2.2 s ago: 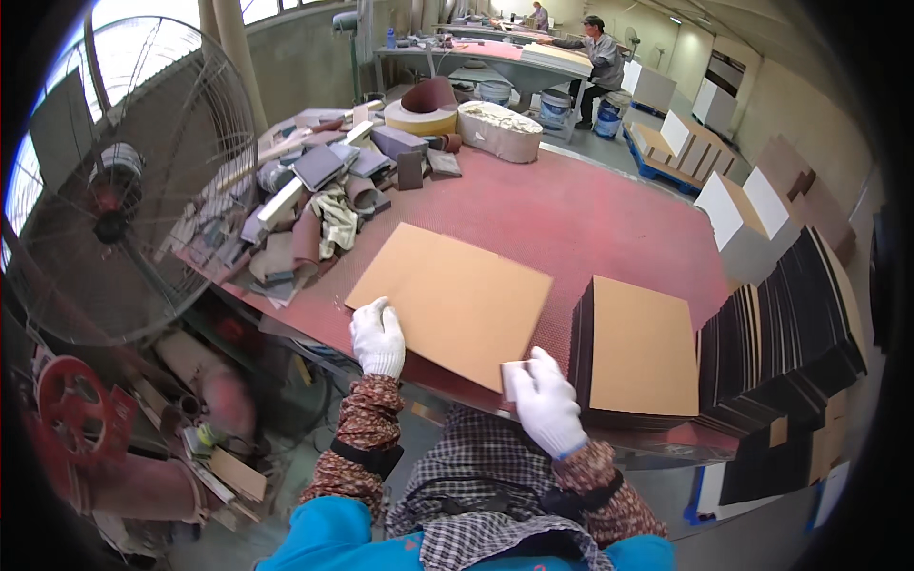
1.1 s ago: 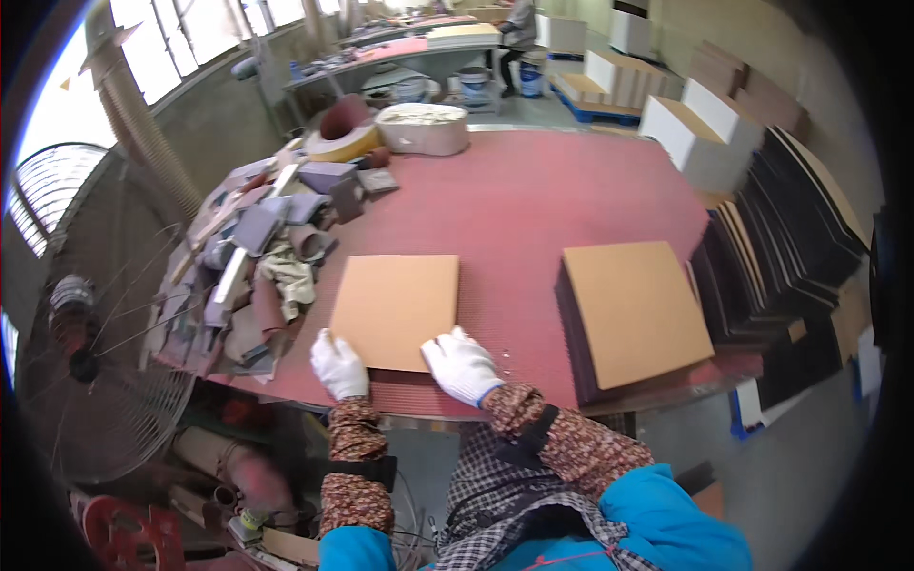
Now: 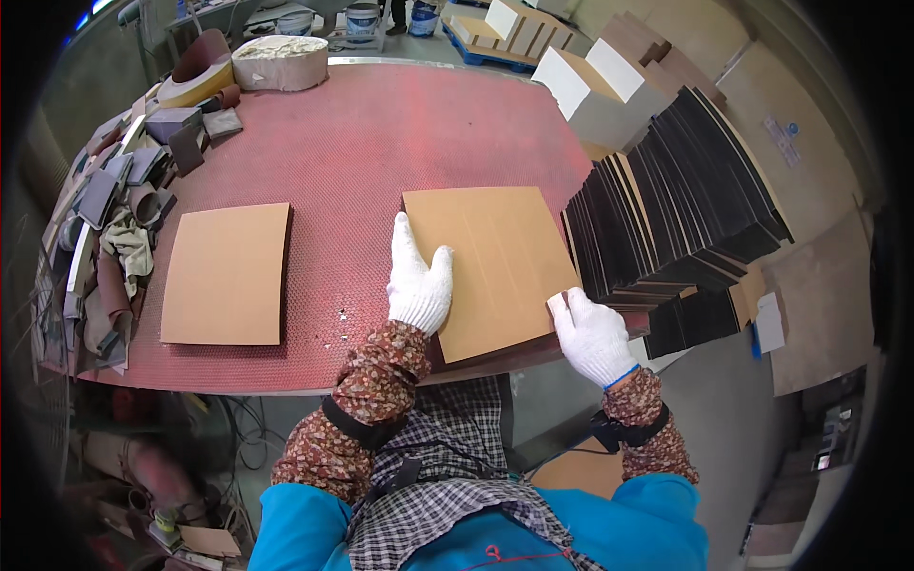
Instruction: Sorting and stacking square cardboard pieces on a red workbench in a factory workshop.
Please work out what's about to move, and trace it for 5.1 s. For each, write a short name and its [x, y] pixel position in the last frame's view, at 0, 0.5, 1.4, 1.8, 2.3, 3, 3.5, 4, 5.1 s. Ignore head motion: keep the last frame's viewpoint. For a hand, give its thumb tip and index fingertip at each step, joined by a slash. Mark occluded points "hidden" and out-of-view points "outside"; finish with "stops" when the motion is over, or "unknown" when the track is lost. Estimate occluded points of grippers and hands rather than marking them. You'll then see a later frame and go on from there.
small white sanding block: [560, 305] [522, 215] [541, 314] [505, 225] [525, 277] [497, 256] [484, 232] [569, 313] [304, 347]
square tan cardboard sheet: [491, 268] [480, 270] [491, 269] [482, 271] [486, 267] [486, 266] [481, 269] [494, 263] [245, 292]
left hand: [442, 252]/[401, 217] [440, 259]/[399, 222] [443, 255]/[403, 220] [444, 258]/[403, 222] [444, 252]/[403, 219] [449, 254]/[407, 220] [447, 252]/[406, 220] [448, 281]/[410, 251] [184, 324]/[170, 319]
right hand: [556, 312]/[563, 304] [520, 211]/[532, 217] [534, 322]/[549, 320] [504, 221]/[517, 229] [523, 272]/[537, 279] [497, 255]/[511, 261] [483, 230]/[496, 238] [562, 314]/[569, 308] [310, 355]/[299, 339]

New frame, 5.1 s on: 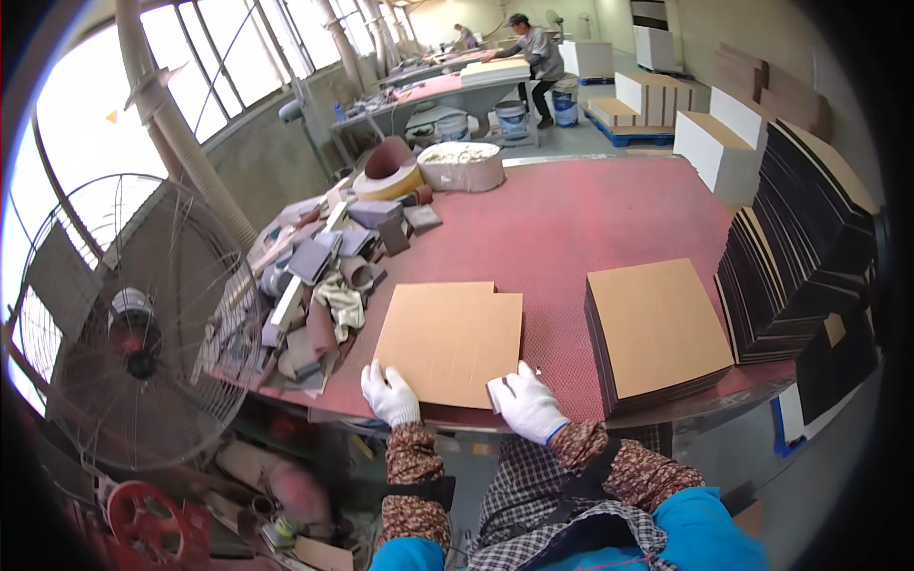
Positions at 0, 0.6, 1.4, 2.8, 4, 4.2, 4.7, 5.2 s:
small white sanding block: [498, 394] [465, 368] [638, 391] [673, 286] [659, 281] [678, 327] [674, 363] [644, 280]
square tan cardboard sheet: [451, 347] [432, 328] stops
left hand: [386, 367]/[372, 362] [359, 349]/[371, 350] [464, 339]/[454, 322] [612, 314]/[582, 288] stops
right hand: [502, 401]/[494, 387] [466, 374]/[464, 363] [640, 404]/[635, 384] [675, 282]/[685, 288] [658, 276]/[668, 282] [677, 324]/[687, 328] [671, 367]/[675, 361] [641, 278]/[652, 282]

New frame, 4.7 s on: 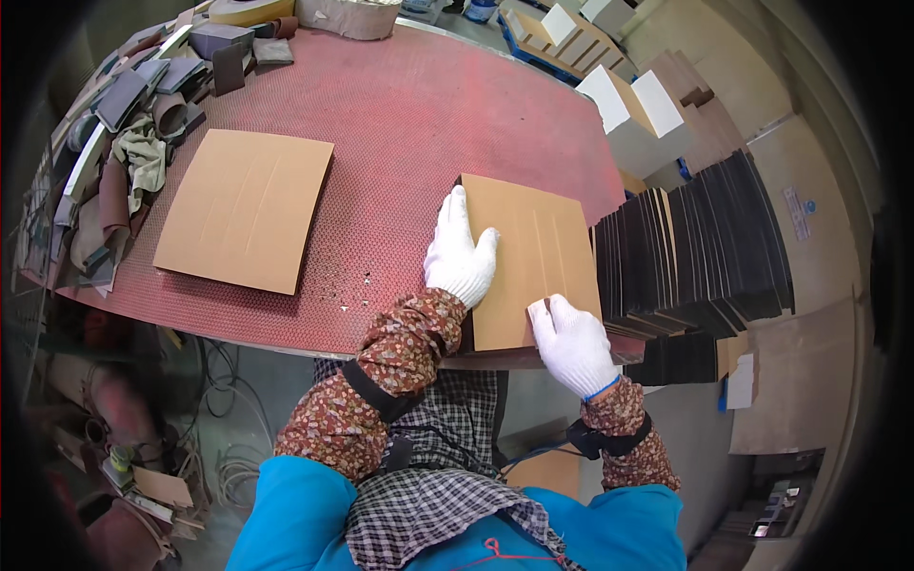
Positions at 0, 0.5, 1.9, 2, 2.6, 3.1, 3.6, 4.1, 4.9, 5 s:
small white sanding block: [540, 313] [524, 205] [522, 339] [464, 337] [322, 281] [277, 250] [278, 274] [271, 275] [566, 325] [561, 319]
square tan cardboard sheet: [522, 263] [520, 263] [453, 257] [386, 245] [258, 231] [241, 202] [241, 199] [245, 195] [246, 203] [246, 203]
right hand: [537, 317]/[540, 310] [523, 202]/[531, 210] [535, 330]/[531, 322] [475, 325]/[475, 315] [319, 286]/[316, 266] [279, 257]/[275, 233] [282, 277]/[274, 259] [277, 279]/[274, 268] [566, 333]/[566, 323] [561, 329]/[562, 319]

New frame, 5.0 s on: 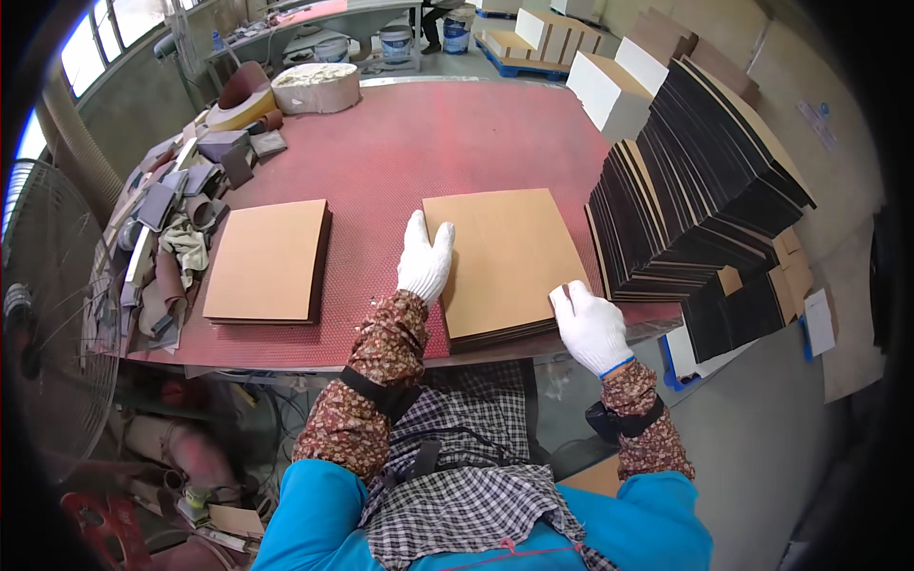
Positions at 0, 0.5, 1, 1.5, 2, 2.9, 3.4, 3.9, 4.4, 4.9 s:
small white sanding block: [561, 298] [560, 289] [532, 208] [564, 318] [533, 265] [534, 323] [500, 225] [509, 268] [581, 294] [544, 336]
square tan cardboard sheet: [506, 260] [487, 248] [482, 252] [491, 255] [485, 251] [494, 253] [487, 257] [496, 258] [506, 258] [476, 270]
left hand: [448, 230]/[414, 215] [454, 245]/[421, 222] [458, 244]/[424, 221] [458, 241]/[424, 219] [459, 244]/[424, 221] [463, 240]/[428, 218] [466, 244]/[431, 223] [461, 240]/[426, 218] [462, 290]/[436, 267] [394, 304]/[393, 288]
right hand: [563, 308]/[564, 298] [556, 286]/[568, 289] [531, 206]/[543, 211] [557, 320]/[570, 318] [532, 262]/[545, 266] [540, 334]/[535, 315] [496, 225]/[512, 230] [506, 264]/[522, 272] [583, 285]/[590, 293] [547, 324]/[551, 327]

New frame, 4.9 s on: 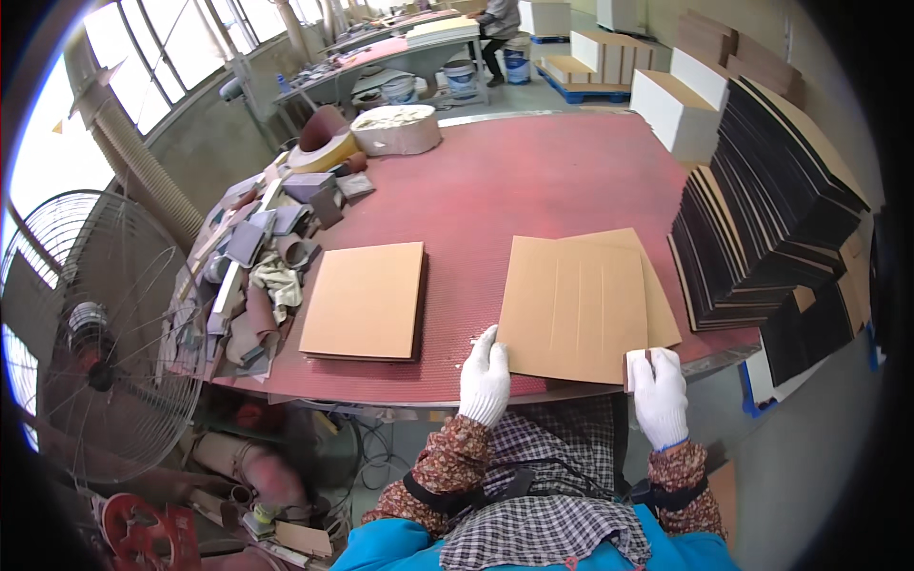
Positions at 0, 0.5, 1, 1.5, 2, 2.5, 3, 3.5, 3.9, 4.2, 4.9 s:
small white sanding block: [636, 370] [443, 368] [396, 360] [505, 370] [655, 338] [638, 298] [620, 255] [648, 355] [623, 300] [605, 248] [628, 357]
square tan cardboard sheet: [574, 310] [379, 311] [362, 301] stops
square tan cardboard sheet: [656, 293] [656, 293] [656, 293] [656, 293] [598, 303] [590, 304] [594, 302] [599, 296] [594, 300] [591, 301] [600, 295]
left hand: [495, 343]/[492, 327] [326, 354]/[322, 351] [311, 335]/[298, 331] [390, 331]/[369, 308] [555, 287]/[520, 266] [554, 295]/[519, 269] [556, 290]/[521, 266] [558, 288]/[523, 264] [559, 294]/[524, 270] [561, 292]/[525, 269] [563, 287]/[528, 265]
right hand: [639, 358]/[642, 360] [445, 362]/[448, 355] [398, 365]/[390, 349] [510, 380]/[499, 361] [659, 348]/[655, 333] [637, 298]/[646, 300] [620, 251]/[631, 256] [647, 359]/[653, 353] [623, 307]/[629, 300] [600, 248]/[613, 249] [626, 367]/[630, 357]

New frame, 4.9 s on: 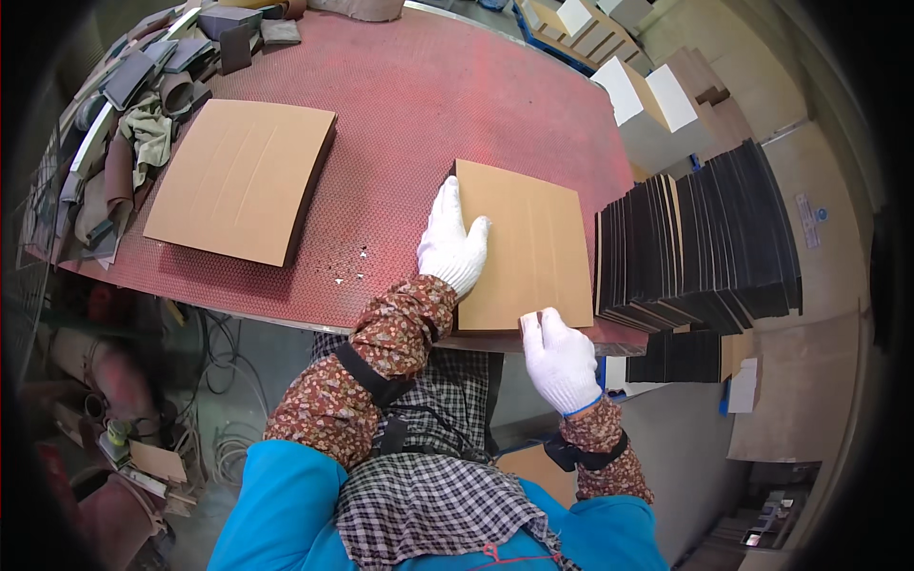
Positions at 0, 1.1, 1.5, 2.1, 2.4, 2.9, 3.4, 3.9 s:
small white sanding block: [531, 323] [521, 304] [584, 313] [486, 332] [315, 301] [273, 257] [311, 239] [300, 249]
square tan cardboard sheet: [523, 247] [517, 245] [523, 245] [386, 240] [245, 200] [226, 168] [234, 170] [227, 164]
left hand: [481, 222]/[447, 182] [473, 224]/[442, 187] [467, 284]/[445, 249] [299, 247]/[293, 221] [177, 230]/[170, 224] [150, 203]/[143, 196] [135, 228]/[159, 222] [138, 236]/[151, 223]
right hand: [528, 333]/[532, 323] [520, 307]/[528, 307] [589, 302]/[590, 303] [495, 318]/[486, 316] [315, 296]/[313, 280] [282, 264]/[276, 242] [312, 242]/[300, 226] [307, 240]/[300, 243]

